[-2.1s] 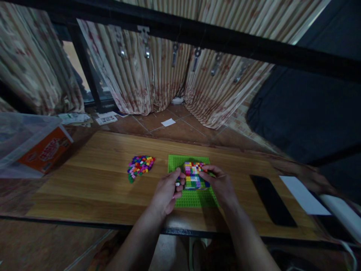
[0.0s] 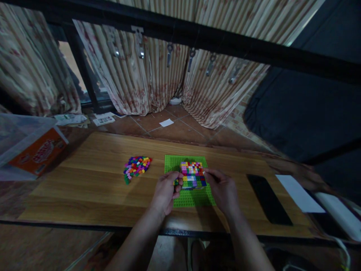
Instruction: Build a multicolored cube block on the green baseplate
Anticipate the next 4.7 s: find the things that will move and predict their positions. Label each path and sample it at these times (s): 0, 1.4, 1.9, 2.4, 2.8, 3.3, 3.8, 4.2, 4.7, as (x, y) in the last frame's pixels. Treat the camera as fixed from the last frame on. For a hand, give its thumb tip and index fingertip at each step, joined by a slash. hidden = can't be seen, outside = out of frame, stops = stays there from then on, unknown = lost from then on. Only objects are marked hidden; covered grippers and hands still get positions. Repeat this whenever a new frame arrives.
handful of small multicolored bricks: (177, 182) (176, 183) (176, 182) (167, 180) (171, 179) (169, 183) stops
left hand: (181, 175)/(182, 177) (181, 175)/(182, 177) (178, 173)/(181, 176) (166, 166)/(171, 163) (169, 167)/(176, 165) (168, 172)/(172, 171) stops
right hand: (206, 172)/(203, 171) (198, 169)/(199, 166) (205, 165)/(203, 165) (175, 192)/(170, 189) (172, 189)/(167, 190) (207, 172)/(205, 171) (202, 171)/(200, 171) (205, 169)/(204, 168) (200, 167)/(202, 166)

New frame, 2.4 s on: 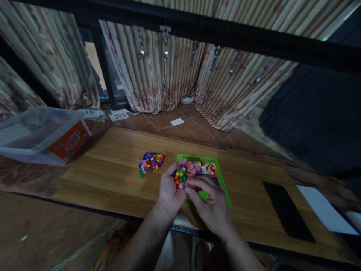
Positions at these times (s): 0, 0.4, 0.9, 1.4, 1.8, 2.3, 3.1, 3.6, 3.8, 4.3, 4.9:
left hand: (179, 163)/(185, 161) (183, 165)/(190, 163) (181, 169)/(185, 169) (182, 169)/(187, 169) (182, 169)/(187, 169) (182, 170)/(187, 169) (184, 165)/(192, 161) (180, 168)/(185, 167) (182, 170)/(186, 169) (183, 170)/(187, 170) (185, 171)/(188, 170)
right hand: (189, 190)/(184, 186) (186, 186)/(181, 187) (221, 174)/(218, 173) (215, 172)/(213, 172) (218, 170)/(217, 170) (213, 168)/(214, 167) (195, 180)/(192, 176) (224, 172)/(221, 170) (221, 172)/(218, 171) (217, 171)/(217, 165) (217, 171)/(219, 167)

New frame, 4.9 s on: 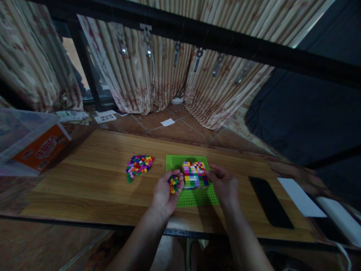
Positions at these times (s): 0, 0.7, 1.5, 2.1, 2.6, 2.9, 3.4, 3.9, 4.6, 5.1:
left hand: (175, 173)/(178, 172) (172, 168)/(178, 166) (173, 167)/(180, 163) (168, 168)/(173, 167) (169, 169)/(174, 168) (169, 168)/(173, 168) (169, 169)/(173, 168) (169, 169)/(173, 168) (173, 166)/(181, 162) (173, 166)/(181, 163)
right hand: (206, 170)/(208, 166) (214, 167)/(214, 166) (185, 186)/(183, 187) (210, 175)/(208, 174) (206, 173)/(206, 174) (206, 173)/(206, 175) (205, 173)/(206, 176) (206, 173)/(207, 175) (182, 185)/(180, 181) (187, 182)/(184, 181)

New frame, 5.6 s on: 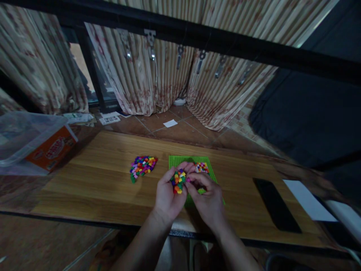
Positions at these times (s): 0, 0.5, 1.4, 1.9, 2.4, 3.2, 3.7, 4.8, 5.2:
handful of small multicolored bricks: (179, 181) (174, 179) (171, 180) (171, 180) (172, 180) (178, 180) (178, 183) (175, 180) (179, 182)
small magenta brick: (188, 181) (206, 176) (204, 173) (205, 174) (204, 173) hidden hidden hidden hidden
left hand: (177, 167)/(185, 163) (172, 166)/(179, 164) (169, 168)/(174, 167) (169, 169)/(173, 168) (169, 169)/(174, 167) (175, 167)/(184, 163) (178, 168)/(187, 163) (189, 170)/(188, 179) (185, 170)/(183, 177)
right hand: (188, 183)/(186, 180) (206, 175)/(206, 172) (208, 174)/(204, 174) (205, 174)/(206, 173) (205, 174)/(210, 173) (194, 181)/(191, 175) (188, 182)/(183, 174) (190, 178)/(188, 176) (202, 175)/(200, 168)

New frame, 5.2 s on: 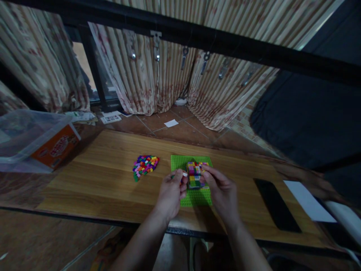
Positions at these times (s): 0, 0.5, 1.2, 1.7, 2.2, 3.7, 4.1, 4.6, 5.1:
small white brick: (185, 175) (183, 173) (184, 173) (186, 174) (190, 177) (211, 171) (203, 173) (205, 172) hidden
right hand: (204, 174)/(202, 168) (211, 173)/(208, 173) (204, 172)/(208, 170) (209, 170)/(211, 169) (190, 181)/(188, 178) (212, 172)/(211, 171) (205, 175)/(204, 173) (207, 174)/(207, 172) (204, 171)/(206, 167)

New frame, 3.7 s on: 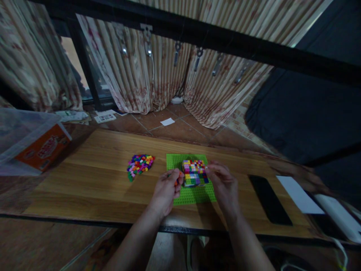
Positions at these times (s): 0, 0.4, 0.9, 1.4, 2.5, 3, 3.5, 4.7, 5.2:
small white brick: (206, 169) (199, 171) (200, 170) hidden hidden hidden hidden hidden hidden
right hand: (207, 170)/(206, 168) (200, 173)/(200, 171) (203, 172)/(202, 170) (200, 168)/(202, 165) (188, 178)/(183, 174) (205, 169)/(207, 166) (203, 173)/(200, 170) (199, 168)/(201, 163) (198, 168)/(200, 163)

